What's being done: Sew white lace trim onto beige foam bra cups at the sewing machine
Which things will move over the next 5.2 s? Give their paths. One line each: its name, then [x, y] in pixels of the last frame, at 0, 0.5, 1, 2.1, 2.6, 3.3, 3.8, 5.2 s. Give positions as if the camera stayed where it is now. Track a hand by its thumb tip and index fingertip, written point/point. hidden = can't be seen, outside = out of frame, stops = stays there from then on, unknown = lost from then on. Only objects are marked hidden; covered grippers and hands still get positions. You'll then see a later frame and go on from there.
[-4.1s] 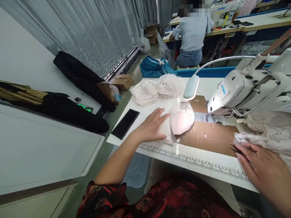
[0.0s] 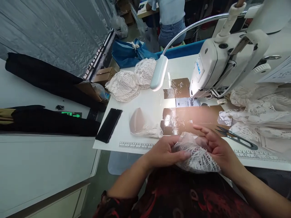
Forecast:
beige foam bra cup with white lace: [196, 155] [187, 151] [189, 134] [185, 152] [191, 150] [173, 113] [180, 119] [165, 119]
left hand: [191, 156]/[190, 151] [172, 126]/[183, 141] [193, 157]/[189, 155] [186, 144]/[183, 145] [195, 142]/[191, 141] [191, 114]/[189, 117] [192, 112]/[193, 111] [149, 115]/[146, 111]
right hand: [194, 152]/[192, 128] [199, 143]/[198, 145] [204, 128]/[205, 130] [189, 143]/[189, 142] [193, 134]/[196, 142] [204, 112]/[196, 113] [203, 116]/[192, 113] [199, 115]/[191, 111]

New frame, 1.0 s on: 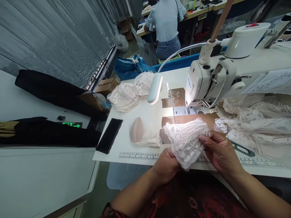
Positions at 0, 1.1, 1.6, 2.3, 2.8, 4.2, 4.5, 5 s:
beige foam bra cup with white lace: [187, 142] [185, 161] [191, 158] [171, 122] [179, 127] [164, 127] [164, 127] [167, 123]
beige foam bra cup with white lace: [140, 131] [140, 131] [140, 131] [140, 131] [140, 131] hidden [132, 139] [181, 152]
left hand: [192, 166]/[188, 164] [184, 153]/[181, 154] [192, 151]/[189, 150] [189, 122]/[187, 125] [189, 120]/[191, 119] [148, 125]/[146, 121] [125, 142]/[126, 144] [169, 146]/[169, 134]
right hand: [200, 136]/[201, 138] [187, 152]/[188, 150] [190, 142]/[194, 150] [200, 120]/[193, 121] [200, 124]/[190, 121] [197, 123]/[189, 119] [191, 128]/[186, 124] [179, 152]/[177, 149]

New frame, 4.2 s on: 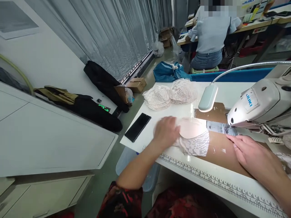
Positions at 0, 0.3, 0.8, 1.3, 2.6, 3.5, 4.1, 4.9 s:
beige foam bra cup with white lace: [194, 136] [194, 136] [200, 132] [164, 123] stops
beige foam bra cup with white lace: hidden [159, 137] [215, 169] outside [221, 177] [221, 180] [226, 181] [205, 126]
left hand: [180, 128]/[177, 124] [153, 136]/[152, 139] [206, 156]/[206, 145] [189, 142]/[184, 131] [206, 165]/[201, 170] [228, 185]/[221, 169] [236, 172]/[227, 168] [214, 132]/[214, 138]
right hand: [237, 145]/[225, 138] [230, 148]/[222, 142] [218, 168]/[213, 164] [275, 207]/[267, 197] [248, 171]/[230, 175] [230, 167]/[233, 177] [238, 165]/[241, 177] [249, 146]/[238, 142]

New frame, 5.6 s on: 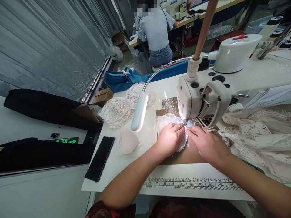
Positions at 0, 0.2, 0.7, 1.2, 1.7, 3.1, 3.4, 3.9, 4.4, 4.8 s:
beige foam bra cup with white lace: [173, 131] [172, 128] [171, 126] [177, 156] [177, 156] [183, 154] [181, 149] [180, 141] [178, 144] [178, 143]
left hand: [185, 133]/[188, 131] [184, 132]/[187, 128] [180, 129]/[183, 122] [176, 149]/[185, 142] [178, 143]/[172, 140] [185, 143]/[186, 130] [182, 138]/[185, 127] [184, 141]/[180, 142] [180, 138]/[178, 141] [182, 146]/[186, 144]
right hand: [198, 136]/[186, 130] [198, 134]/[185, 127] [201, 138]/[186, 131] [194, 146]/[185, 143] [193, 146]/[186, 145] [199, 137]/[190, 131] [199, 136]/[190, 131] [201, 137]/[194, 135] [198, 145]/[189, 142] [208, 151]/[195, 150]

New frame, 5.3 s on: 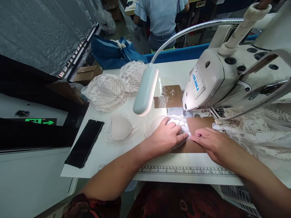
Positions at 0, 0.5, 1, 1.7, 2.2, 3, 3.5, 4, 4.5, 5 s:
beige foam bra cup with white lace: [172, 130] [171, 130] [172, 131] [169, 116] [167, 112] [167, 112] [170, 123] [173, 135] [172, 130] [171, 121]
left hand: [181, 138]/[188, 135] [183, 139]/[188, 132] [178, 136]/[185, 125] [175, 123]/[182, 116] [173, 121]/[182, 117] [173, 118]/[183, 113] [176, 124]/[173, 121] unknown
right hand: [203, 141]/[191, 141] [201, 138]/[189, 137] [200, 139]/[190, 139] [196, 129]/[186, 124] [196, 127]/[183, 119] [196, 127]/[183, 120] [198, 125]/[185, 119] [197, 129]/[184, 122] [195, 127]/[183, 119] [195, 127]/[183, 120]

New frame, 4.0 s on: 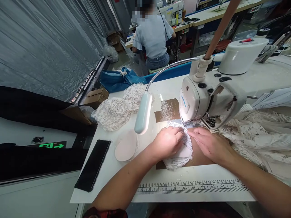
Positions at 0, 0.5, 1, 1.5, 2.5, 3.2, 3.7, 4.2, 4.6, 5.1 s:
beige foam bra cup with white lace: [177, 147] [176, 143] [173, 133] [171, 126] stops
right hand: [200, 138]/[186, 133] [198, 137]/[185, 130] [197, 137]/[185, 131] [196, 136]/[185, 130] [199, 137]/[187, 132] [198, 136]/[189, 131] [185, 139]/[179, 132] [182, 138]/[183, 135] [182, 136]/[184, 141] [183, 141]/[184, 135]

